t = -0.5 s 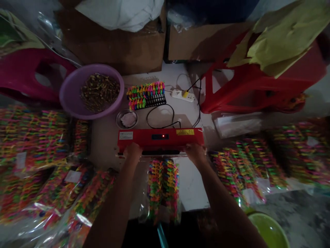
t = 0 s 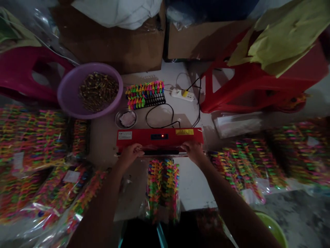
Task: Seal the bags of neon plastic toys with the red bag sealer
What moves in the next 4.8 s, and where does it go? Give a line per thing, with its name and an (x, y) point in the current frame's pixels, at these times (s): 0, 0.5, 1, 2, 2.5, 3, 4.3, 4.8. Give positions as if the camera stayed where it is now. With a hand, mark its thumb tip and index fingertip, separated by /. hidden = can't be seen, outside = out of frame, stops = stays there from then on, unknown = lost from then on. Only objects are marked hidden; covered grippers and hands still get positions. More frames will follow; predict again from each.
clear bag of neon toys: (163, 189) (164, 187) (165, 188) (165, 188) (177, 189) (281, 176) hidden (267, 178)
clear bag of neon toys: (89, 200) (89, 200) (89, 200) (89, 200) (89, 200) (89, 200) outside (139, 233)
left hand: (143, 149)/(142, 147) (141, 145)/(142, 147) (141, 146)/(142, 139) (139, 190)/(140, 183) unknown
right hand: (183, 146)/(182, 149) (181, 144)/(181, 144) (181, 145)/(180, 145) (171, 114)/(178, 109) (190, 195)/(186, 191) (307, 172)/(308, 171) outside outside

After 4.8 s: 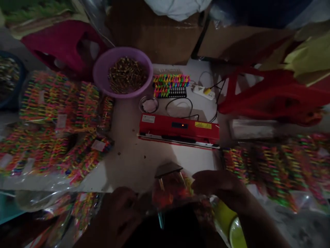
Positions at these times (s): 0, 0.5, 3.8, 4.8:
clear bag of neon toys: (170, 191) (174, 189) (176, 170) (178, 169)
left hand: (137, 216)/(138, 220) (141, 219)/(139, 208) (160, 134)/(159, 135) (164, 128)/(162, 127)
right hand: (218, 194)/(201, 197) (208, 198)/(207, 191) (199, 137)/(196, 138) (198, 135)/(197, 136)

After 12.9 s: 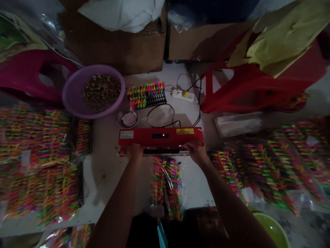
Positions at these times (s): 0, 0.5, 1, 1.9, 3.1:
left hand: (142, 146)/(142, 149) (143, 146)/(143, 148) (146, 146)/(145, 149) (143, 147)/(143, 149) (144, 144)/(145, 140)

